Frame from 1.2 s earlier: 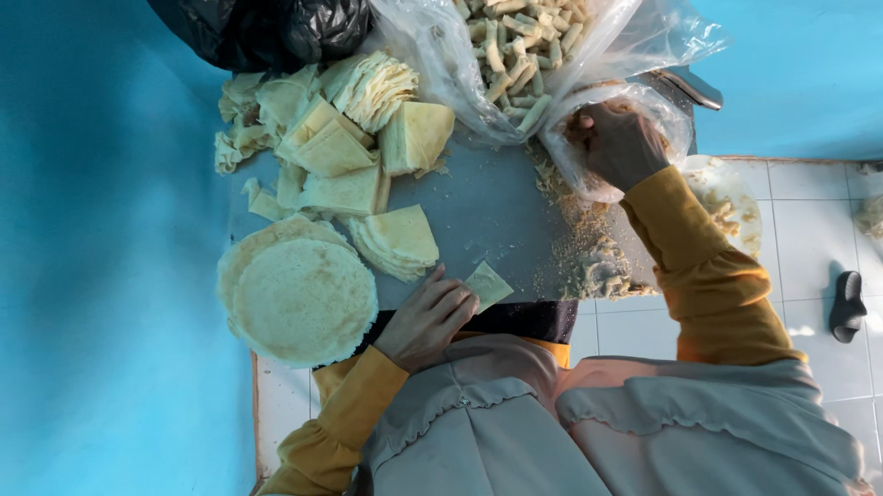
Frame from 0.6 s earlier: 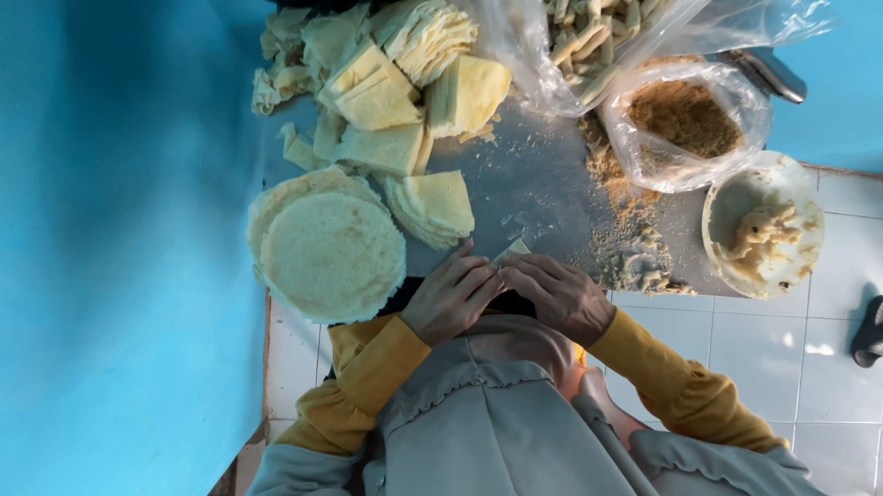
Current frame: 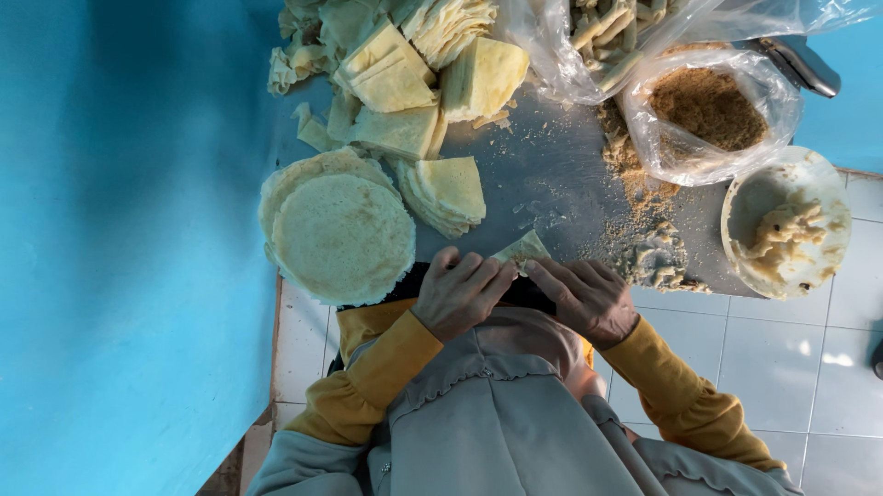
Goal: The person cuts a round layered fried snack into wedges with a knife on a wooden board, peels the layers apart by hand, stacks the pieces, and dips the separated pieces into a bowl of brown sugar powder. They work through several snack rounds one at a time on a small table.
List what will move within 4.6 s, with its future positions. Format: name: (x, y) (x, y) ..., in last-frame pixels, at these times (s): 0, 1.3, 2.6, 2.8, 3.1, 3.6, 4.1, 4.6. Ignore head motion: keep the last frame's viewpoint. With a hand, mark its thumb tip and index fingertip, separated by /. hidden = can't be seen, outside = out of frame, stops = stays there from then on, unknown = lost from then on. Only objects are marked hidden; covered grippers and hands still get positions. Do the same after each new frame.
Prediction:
thin pale pastry wedge: (453, 186) (453, 186) (453, 186) (453, 186) (453, 186) (448, 182) (518, 231) (519, 241)
left hand: (502, 275)/(510, 263) (511, 266)/(515, 256) (515, 284)/(509, 252) (535, 269)/(513, 223) (480, 259)/(468, 215) (463, 258)/(451, 214) (489, 272)/(494, 233) (498, 280)/(506, 260)
right hand: (539, 294)/(536, 265) (541, 269)/(557, 218) (537, 275)/(545, 236) (547, 267)/(547, 219) (534, 240)/(544, 189) (468, 201)/(469, 145) (538, 265)/(528, 233) (672, 294)/(634, 261)

